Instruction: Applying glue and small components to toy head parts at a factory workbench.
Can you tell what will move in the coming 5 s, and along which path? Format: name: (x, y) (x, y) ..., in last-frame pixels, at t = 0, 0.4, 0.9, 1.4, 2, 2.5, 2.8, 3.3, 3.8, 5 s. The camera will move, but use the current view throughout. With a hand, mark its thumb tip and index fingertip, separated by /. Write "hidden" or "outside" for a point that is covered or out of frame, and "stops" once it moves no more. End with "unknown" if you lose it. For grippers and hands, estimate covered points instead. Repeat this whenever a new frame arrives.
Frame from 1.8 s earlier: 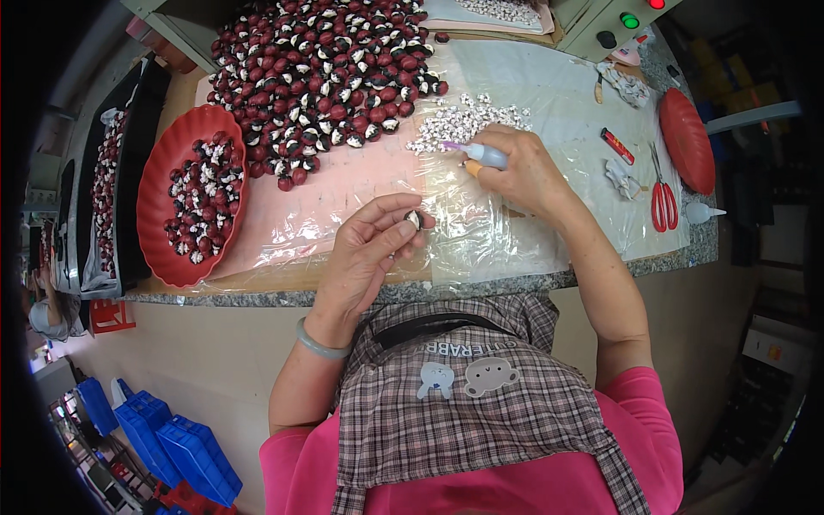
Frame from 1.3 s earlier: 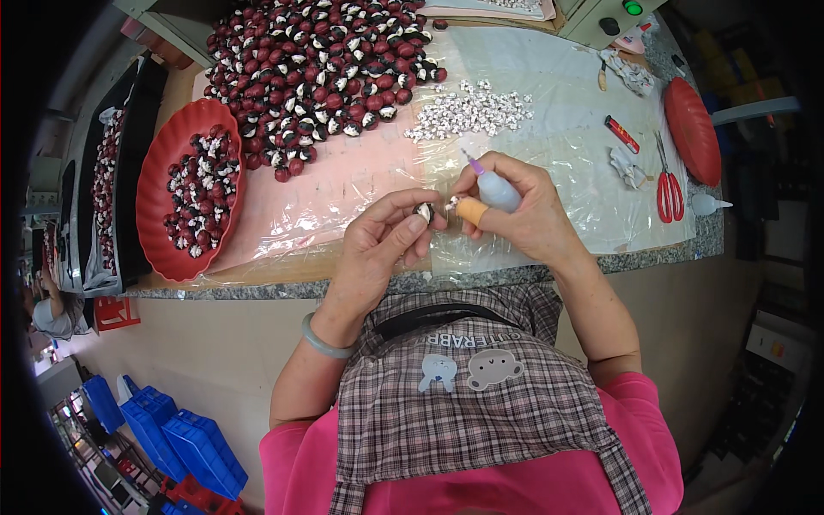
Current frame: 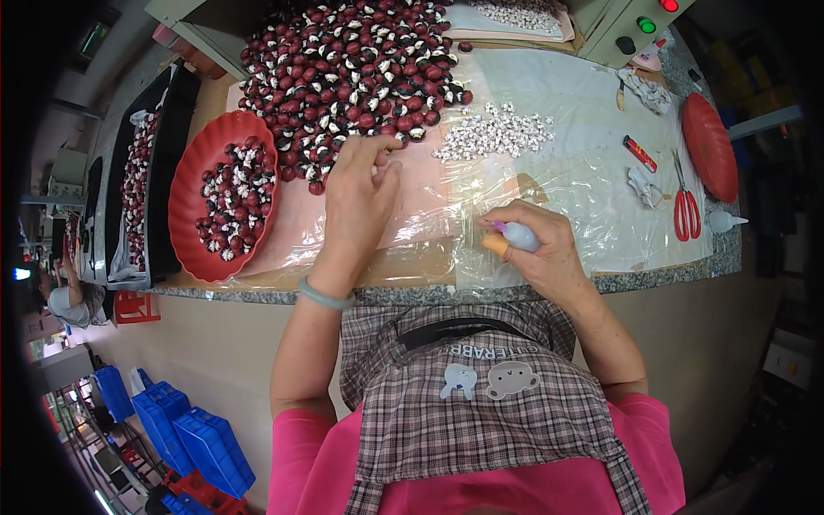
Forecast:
glue bottle with purple nozzle: (518, 234) (521, 237) (531, 219) (543, 212) (544, 227) (538, 230) (546, 225) (561, 169) (527, 162) (515, 247)
maroon, black and white toy head: hidden hidden (404, 215) (414, 221) (426, 228) (428, 231) (428, 228) (424, 227) (428, 229) (446, 245)
maroon, black and white toy head: hidden (388, 135) (432, 211) (445, 231) (457, 229) (459, 231) (459, 229) (452, 229) (456, 230) (463, 235)
left hand: (396, 168)/(398, 148) (395, 147)/(388, 125) (416, 205)/(441, 196) (433, 211)/(457, 216) (448, 231)/(461, 213) (454, 237)/(460, 216) (454, 233)/(461, 215) (445, 231)/(455, 215) (448, 230)/(460, 214) (465, 247)/(469, 226)
right hand: (489, 241)/(487, 219) (492, 243)/(493, 221) (521, 228)/(517, 199) (531, 221)/(542, 181) (543, 230)/(555, 178) (527, 238)/(544, 186) (537, 232)/(551, 189) (539, 175)/(545, 153) (523, 169)/(526, 153) (481, 243)/(488, 235)

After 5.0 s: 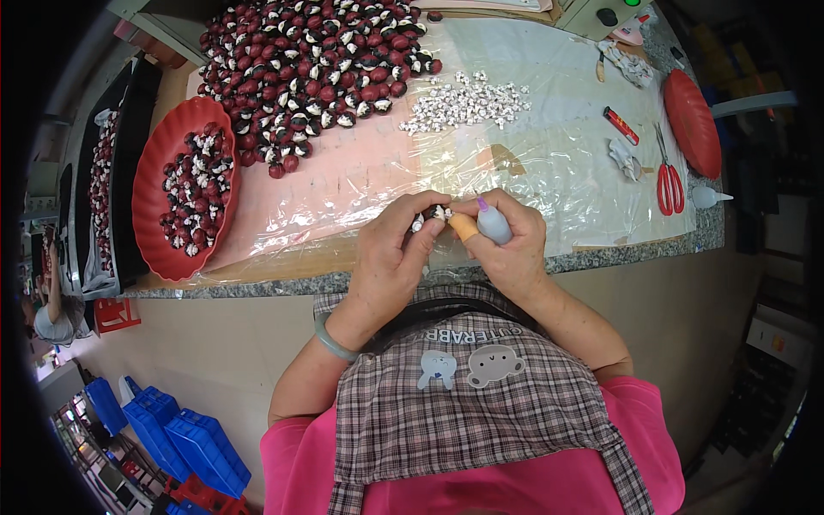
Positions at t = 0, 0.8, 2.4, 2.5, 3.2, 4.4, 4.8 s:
glue bottle with purple nozzle: (492, 223) (527, 197) (530, 205) (528, 206) (541, 195) (525, 121) (521, 165)
left hand: (437, 225)/(441, 202) (234, 165)/(229, 135) (422, 212)/(431, 190) (423, 214)/(430, 192) (414, 212)/(423, 193) (412, 211)/(419, 186) (424, 214)/(436, 191)
right hand: (455, 220)/(463, 212) (491, 199)/(487, 177) (526, 211)/(536, 158) (528, 211)/(538, 156) (531, 205)/(549, 155) (500, 137)/(496, 133) (487, 180)/(479, 170)

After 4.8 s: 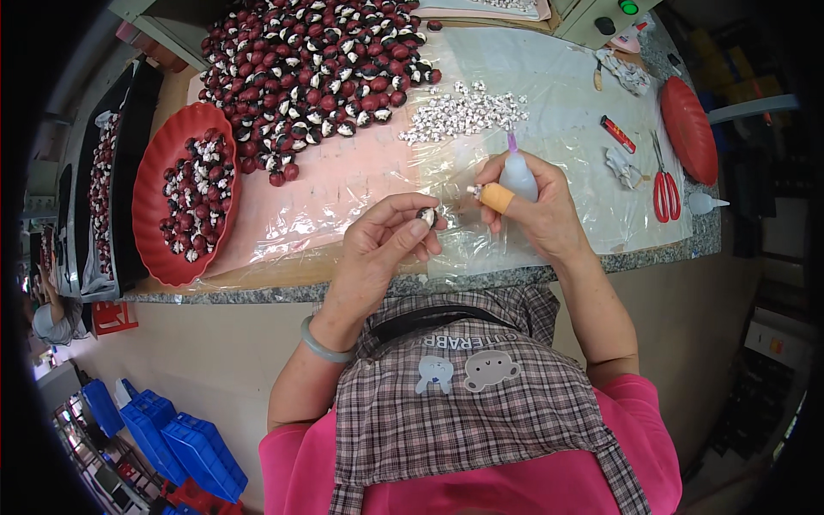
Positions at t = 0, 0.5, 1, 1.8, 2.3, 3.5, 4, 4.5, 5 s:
glue bottle with purple nozzle: (518, 175) (495, 217) (495, 240) (505, 219) (509, 219) (516, 197) (528, 214) (518, 219) (517, 224)
maroon, black and white toy head: (429, 216) (433, 221) (442, 230) (380, 210) hidden hidden hidden hidden hidden
maroon, black and white toy head: hidden hidden hidden hidden hidden (403, 210) (422, 218) stops
small white toy component: (474, 191) (448, 223) (447, 231) (385, 210) hidden hidden hidden hidden hidden
left hand: (422, 223)/(434, 201) (434, 230)/(443, 205) (436, 242)/(443, 217) (378, 217)/(389, 194) (298, 180)/(282, 164) (388, 209)/(407, 188) (419, 229)/(427, 198) (423, 231)/(431, 203) (423, 230)/(431, 204)
right hand: (485, 191)/(477, 181) (462, 228)/(464, 218) (459, 243)/(464, 227) (461, 229)/(459, 197) (469, 229)/(469, 206) (522, 204)/(504, 170) (517, 226)/(534, 165) (516, 225)/(529, 167) (497, 241)/(520, 181)

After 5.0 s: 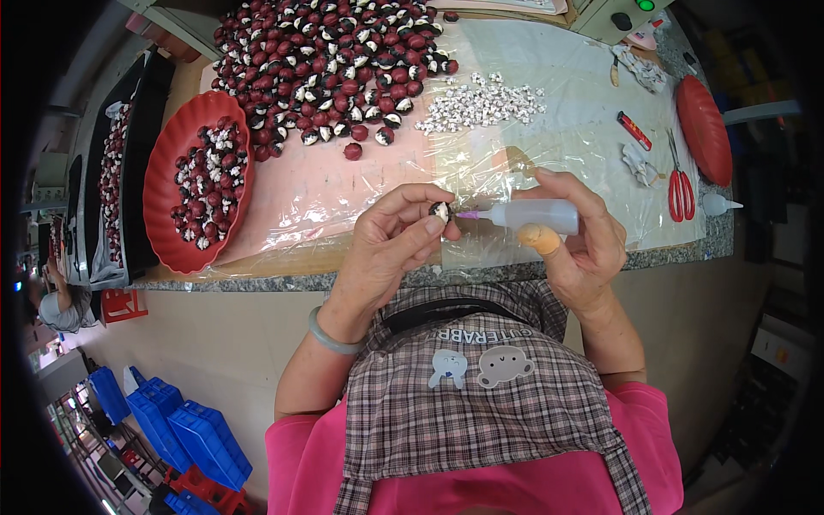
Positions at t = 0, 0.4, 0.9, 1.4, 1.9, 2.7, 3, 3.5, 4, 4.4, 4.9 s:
glue bottle with purple nozzle: (534, 216) (566, 173) (568, 127) (557, 130) (560, 121) (567, 147) (567, 155) (520, 197) (512, 219) (506, 239) (523, 211)
maroon, black and white toy head: (440, 212) (426, 211) (425, 201) (447, 195) (431, 187) (439, 189) (435, 183) (428, 211) (451, 221) (448, 230) (321, 181)
small white toy component: hidden hidden hidden hidden hidden (534, 158) (531, 163) (469, 209) (462, 220) (454, 230) hidden
left hand: (439, 220)/(447, 194) (419, 213)/(430, 190) (421, 204)/(435, 185) (447, 205)/(459, 190) (432, 194)/(447, 180) (436, 195)/(452, 185) (431, 186)/(447, 176) (427, 221)/(438, 196) (449, 233)/(455, 208) (445, 240)/(450, 215) (345, 174)/(346, 173)
right hand: (514, 233)/(539, 172) (555, 191)/(561, 148) (543, 138)/(552, 133) (554, 135)/(551, 118) (552, 131)/(552, 125) (540, 156)/(538, 147) (538, 165)/(536, 153) (480, 210)/(477, 202) (473, 226)/(478, 221) (464, 238)/(469, 231) (485, 222)/(478, 200)

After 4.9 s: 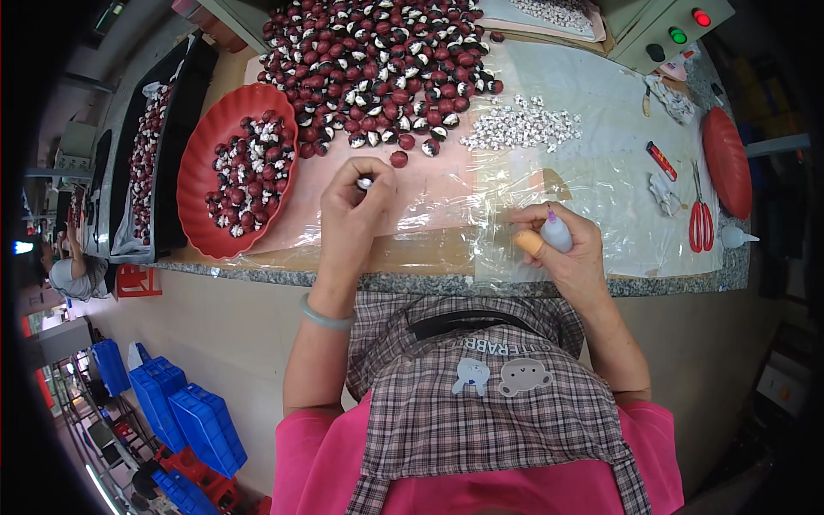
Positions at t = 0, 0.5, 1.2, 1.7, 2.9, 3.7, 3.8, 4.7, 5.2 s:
glue bottle with purple nozzle: (555, 230) (554, 226) (571, 221) (566, 227) (580, 156) (570, 199) (562, 211) (527, 235) (565, 224)
maroon, black and white toy head: (366, 183) (396, 200) (447, 229) (451, 230) hidden (462, 232) (462, 233) (461, 234) hidden
maroon, black and white toy head: hidden (413, 177) (469, 223) (473, 227) (464, 222) (486, 227) (486, 228) (480, 226) hidden
small white toy component: hidden hidden hidden hidden hidden (531, 209) (520, 219) (487, 228) hidden
left hand: (390, 179)/(391, 178) (406, 174)/(418, 174) (464, 229)/(478, 207) (470, 235)/(481, 214) (458, 224)/(478, 208) (479, 229)/(494, 210) (479, 231)/(492, 211) (481, 236)/(486, 218) (270, 164)/(264, 137)
right hand: (519, 237)/(515, 217) (537, 234)/(544, 203) (559, 228)/(575, 181) (564, 235)/(575, 180) (567, 164)/(568, 143) (539, 209)/(537, 201) (532, 223)/(530, 212) (495, 241)/(504, 224) (534, 227)/(534, 211)

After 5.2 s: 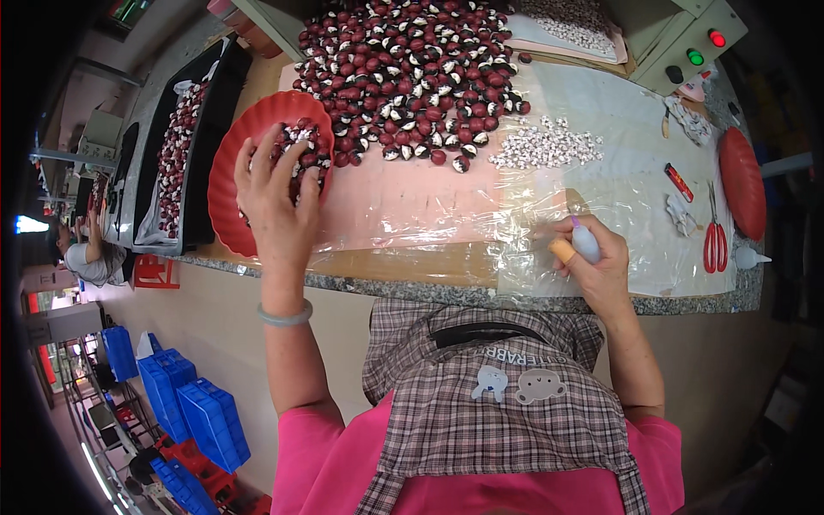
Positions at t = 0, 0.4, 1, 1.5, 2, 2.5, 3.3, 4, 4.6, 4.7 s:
glue bottle with purple nozzle: (585, 242) (582, 248) (583, 234) (592, 242) (588, 250) (594, 251) (609, 157) (595, 214) (564, 244) (562, 247)
maroon, black and white toy head: hidden hidden (471, 204) (503, 239) (505, 243) (508, 240) (497, 231) (516, 237) (515, 246) (514, 247)
small white toy component: hidden hidden hidden hidden hidden hidden hidden (550, 227) (522, 247) (520, 248)
left hand: (308, 169)/(303, 143) (454, 175)/(468, 159) (479, 211)/(481, 200) (497, 244)/(506, 222) (499, 249)/(508, 228) (502, 244)/(512, 225) (491, 236)/(500, 217) (510, 243)/(517, 222) (515, 256)/(521, 233) (513, 254)/(519, 233)
right hand: (556, 244)/(556, 229) (552, 251)/(555, 232) (575, 238)/(576, 214) (580, 250)/(599, 203) (574, 260)/(596, 210) (575, 262)/(600, 218) (601, 162)/(611, 149) (562, 218)/(560, 220) (531, 247)/(530, 245) (530, 246)/(528, 247)

